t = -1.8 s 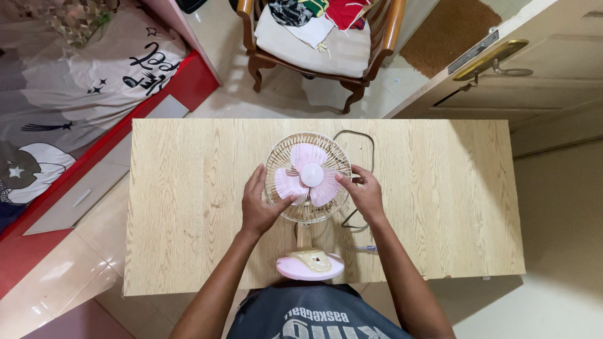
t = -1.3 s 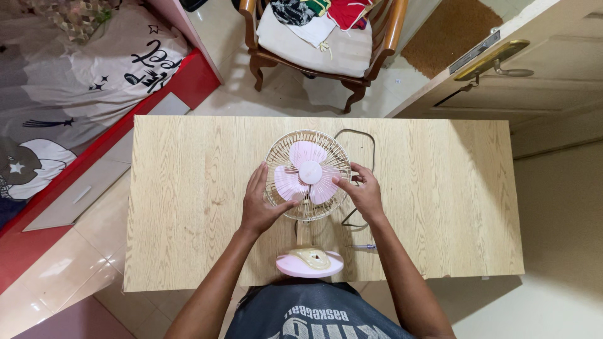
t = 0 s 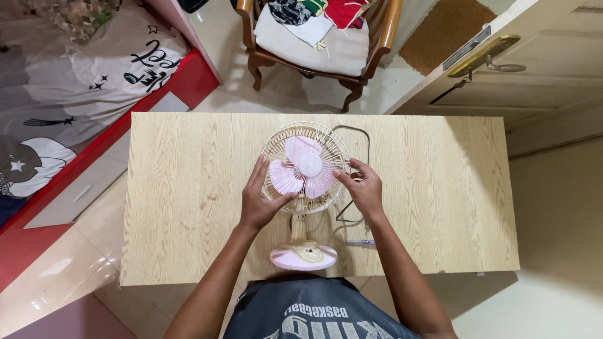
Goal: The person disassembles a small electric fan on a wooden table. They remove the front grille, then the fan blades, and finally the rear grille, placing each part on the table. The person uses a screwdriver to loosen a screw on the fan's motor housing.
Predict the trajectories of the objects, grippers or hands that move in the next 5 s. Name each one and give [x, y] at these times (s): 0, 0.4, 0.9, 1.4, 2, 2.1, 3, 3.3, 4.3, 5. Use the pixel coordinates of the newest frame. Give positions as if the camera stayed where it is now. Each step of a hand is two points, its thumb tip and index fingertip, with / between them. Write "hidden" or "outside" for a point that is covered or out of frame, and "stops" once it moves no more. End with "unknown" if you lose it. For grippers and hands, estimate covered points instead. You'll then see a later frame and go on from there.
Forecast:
round wire front grille with pink cap: [308, 165] [303, 174] [273, 186] [207, 190] [181, 175] [181, 173] [180, 167] [180, 158] stops
left hand: [295, 197]/[268, 159] [289, 208]/[261, 170] [247, 223]/[218, 184] [166, 217]/[143, 185] [144, 189]/[126, 168] [145, 186]/[127, 165] [152, 176]/[132, 159] [140, 180]/[122, 165] [266, 233]/[269, 219] [328, 235]/[325, 225]
right hand: [334, 173]/[350, 159] [330, 183]/[343, 169] [293, 196]/[312, 181] [215, 202]/[243, 187] [185, 180]/[213, 169] [185, 177]/[213, 167] [182, 169]/[209, 161] [181, 174]/[200, 163] [293, 219]/[297, 208] [358, 219]/[357, 212]

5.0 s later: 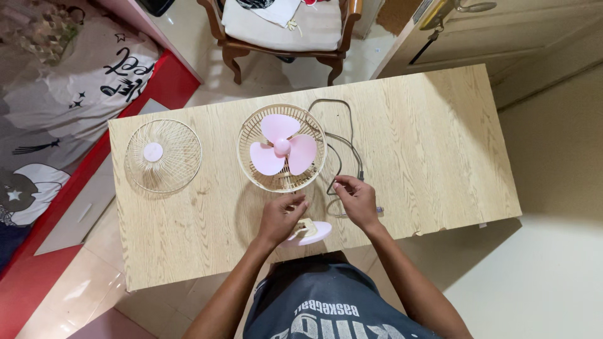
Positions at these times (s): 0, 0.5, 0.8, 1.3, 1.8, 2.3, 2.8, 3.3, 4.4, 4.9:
left hand: [305, 204]/[304, 195] [296, 206]/[295, 197] [290, 205]/[289, 195] [280, 189]/[277, 177] [267, 155]/[248, 140] [271, 153]/[251, 139] [275, 151]/[259, 149] [276, 152]/[271, 151] stops
right hand: [336, 185]/[335, 179] [320, 190]/[320, 184] [316, 190]/[315, 186] [315, 181]/[315, 175] [303, 150]/[312, 134] [296, 147]/[303, 133] [290, 145]/[297, 142] [285, 150]/[291, 144] [285, 150]/[292, 146] [284, 149]/[287, 148]

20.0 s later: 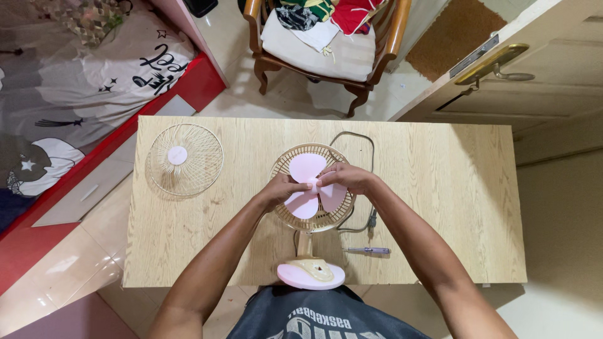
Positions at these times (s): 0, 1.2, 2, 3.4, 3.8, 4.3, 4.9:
left hand: [311, 188]/[310, 183] [312, 189]/[313, 186] [303, 186]/[304, 182] [290, 173]/[285, 161] [287, 174]/[289, 174] [287, 173]/[280, 164] [287, 197]/[280, 183]
right hand: [320, 185]/[316, 186] [321, 186]/[318, 187] [322, 181]/[316, 183] [335, 174]/[333, 170] [334, 178]/[336, 174] [335, 170]/[333, 165] [339, 185]/[339, 180]

